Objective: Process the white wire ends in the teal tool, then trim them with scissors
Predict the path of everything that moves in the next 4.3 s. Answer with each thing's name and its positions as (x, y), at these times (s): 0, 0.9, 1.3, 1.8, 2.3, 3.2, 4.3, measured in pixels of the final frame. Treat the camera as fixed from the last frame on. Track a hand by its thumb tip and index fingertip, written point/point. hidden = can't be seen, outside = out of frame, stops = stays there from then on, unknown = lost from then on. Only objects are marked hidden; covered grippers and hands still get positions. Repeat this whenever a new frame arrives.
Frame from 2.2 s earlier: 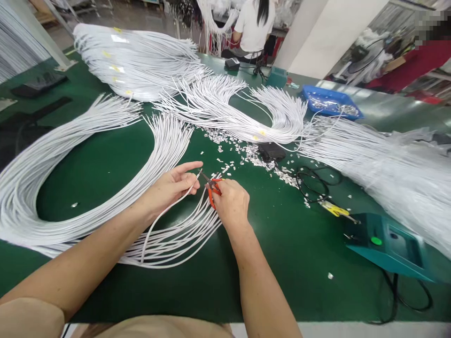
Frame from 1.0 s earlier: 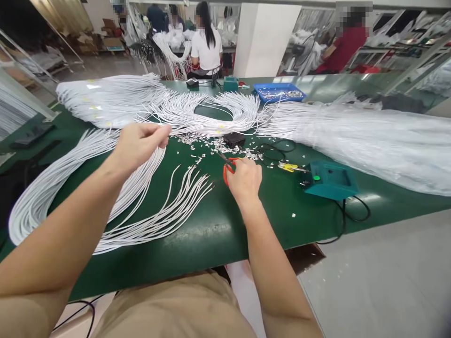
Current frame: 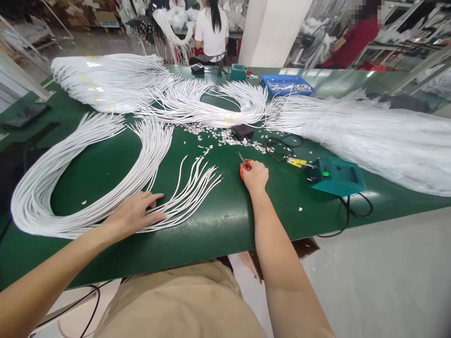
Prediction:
orange-handled scissors: (245, 165) (246, 166) (246, 165) (244, 164) (209, 182) (243, 155) (242, 156)
small bunch of white wires: (166, 214) (169, 239) (172, 256) stops
large U-shaped white wire bundle: (46, 223) (46, 223) (46, 223) (32, 206) (50, 237) (51, 211) (44, 213)
right hand: (245, 166)/(245, 166) (246, 166)/(247, 167) (246, 166)/(247, 168) (246, 163)/(246, 167) (211, 182)/(205, 179) (243, 154)/(243, 155) (243, 155)/(242, 155)

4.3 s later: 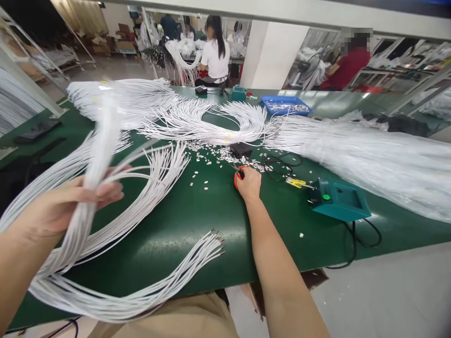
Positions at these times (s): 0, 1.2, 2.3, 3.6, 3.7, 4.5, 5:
orange-handled scissors: (239, 175) (237, 174) (223, 183) (192, 198) (190, 199) (186, 201) (203, 187)
handful of white wires: (92, 188) (133, 194) (153, 206) (142, 194) (135, 184) (172, 184) (169, 181)
single white wire: hidden hidden (188, 186) (183, 201) (182, 201) (183, 207) (188, 193)
left hand: (116, 191)/(129, 175) (153, 182)/(157, 181) (171, 202)/(175, 199) (161, 182)/(167, 180) (152, 167)/(149, 179) (191, 175)/(193, 174) (183, 169)/(186, 172)
right hand: (239, 173)/(239, 173) (237, 174)/(237, 173) (215, 177)/(219, 182) (184, 193)/(179, 193) (183, 195)/(178, 194) (186, 202)/(179, 202) (187, 184)/(185, 187)

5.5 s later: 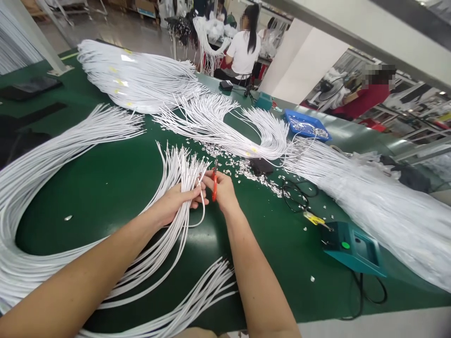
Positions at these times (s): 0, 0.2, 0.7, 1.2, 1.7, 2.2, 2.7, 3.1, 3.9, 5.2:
orange-handled scissors: (215, 182) (211, 182) (230, 191) (228, 204) (217, 208) (213, 211) (213, 210) (212, 210) (222, 205) (248, 201)
handful of white wires: (186, 197) (184, 198) (187, 197) (193, 209) (190, 205) (190, 205) (189, 204) (190, 204) (191, 209) (193, 206)
single white wire: (204, 212) (197, 217) (201, 216) (204, 228) (201, 227) (199, 228) (193, 228) (192, 228) (199, 232) (205, 220)
left hand: (205, 188)/(204, 189) (204, 193)/(207, 195) (207, 192)/(205, 185) (214, 209)/(208, 203) (212, 203)/(201, 193) (212, 204)/(202, 194) (211, 203)/(200, 193) (208, 200)/(200, 197) (210, 208)/(203, 199) (209, 202)/(207, 197)
right hand: (201, 175)/(200, 173) (199, 176)/(199, 178) (220, 179)/(220, 187) (213, 198)/(212, 204) (211, 206)/(214, 211) (210, 209)/(216, 219) (209, 208)/(215, 217) (209, 208)/(214, 216) (210, 202)/(210, 203) (237, 189)/(237, 199)

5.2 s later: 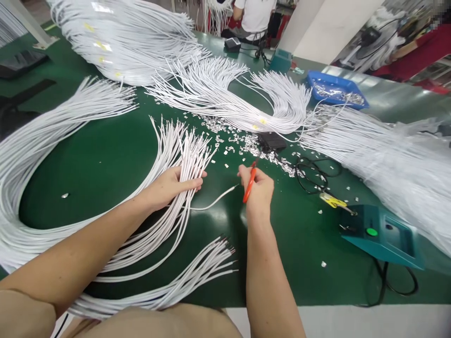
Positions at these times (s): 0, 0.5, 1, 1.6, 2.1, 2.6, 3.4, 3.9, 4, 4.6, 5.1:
orange-handled scissors: (251, 179) (239, 179) (223, 184) (214, 189) (212, 189) (219, 190) (223, 182) (223, 181) (225, 184) (241, 175) (202, 196)
handful of white wires: (187, 185) (190, 193) (183, 187) (180, 184) (180, 183) (180, 183) (184, 185) (182, 186) (181, 184) (181, 187) (175, 184)
left hand: (203, 181)/(204, 175) (209, 197)/(202, 189) (204, 187)/(196, 180) (203, 181)/(196, 181) (201, 180)/(193, 177) (200, 178)/(190, 176) (204, 186)/(195, 179) (204, 184)/(195, 178) (203, 183)/(193, 177) (195, 190)/(202, 176) (187, 187)/(197, 167)
right hand: (238, 165)/(238, 177) (219, 171)/(218, 176) (204, 180)/(203, 179) (208, 187)/(216, 197) (205, 187)/(214, 197) (206, 186)/(212, 193) (205, 176)/(201, 178) (205, 179)/(206, 180) (207, 178)/(208, 186) (233, 172)/(232, 174) (184, 198)/(184, 199)

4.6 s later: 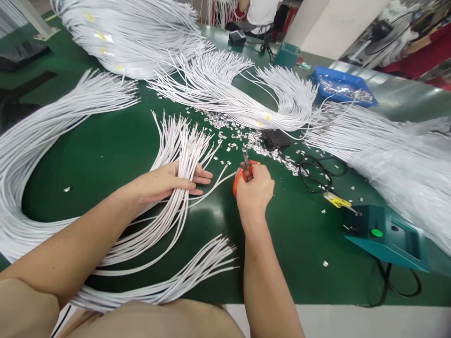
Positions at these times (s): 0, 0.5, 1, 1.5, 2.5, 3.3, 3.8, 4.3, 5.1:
orange-handled scissors: (245, 173) (204, 193) (203, 211) (225, 181) (211, 186) (220, 187) (226, 178) (235, 178) (181, 202)
handful of white wires: (183, 183) (177, 180) (161, 164) (177, 175) (178, 178) (178, 178) (181, 180) (180, 180) (172, 171)
left hand: (197, 186)/(205, 172) (189, 183)/(199, 164) (173, 144)/(172, 138) (200, 174)/(191, 168) (202, 177)/(194, 170) (203, 174)/(192, 169) (204, 177)/(193, 172) (203, 179)/(192, 173) (187, 155)/(188, 157)
right hand: (236, 169)/(235, 172) (186, 194)/(186, 196) (187, 219)/(197, 221) (203, 176)/(208, 186) (204, 185)/(213, 193) (209, 182)/(214, 189) (206, 175)/(207, 175) (218, 165)/(216, 181) (176, 204)/(191, 209)

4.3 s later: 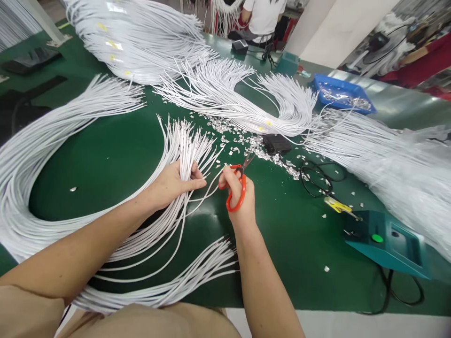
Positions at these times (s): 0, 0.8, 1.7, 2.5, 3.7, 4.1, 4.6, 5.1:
orange-handled scissors: (238, 181) (185, 203) (241, 178) (211, 187) (224, 187) (228, 181) (227, 181) (219, 186)
handful of white wires: (185, 182) (177, 173) (185, 182) (181, 178) (183, 179) (186, 182) (186, 182) (182, 179)
left hand: (207, 182)/(196, 175) (191, 158)/(192, 160) (203, 185)/(198, 172) (203, 178)/(196, 171) (206, 179)/(195, 173) (206, 181)/(198, 176) (207, 181)/(198, 175) (203, 178)/(194, 174)
right hand: (222, 168)/(219, 184) (180, 206)/(194, 211) (223, 169)/(220, 174) (208, 185)/(213, 193) (210, 182)/(212, 187) (207, 178)/(207, 178) (210, 178)/(209, 179) (204, 182)/(204, 184)

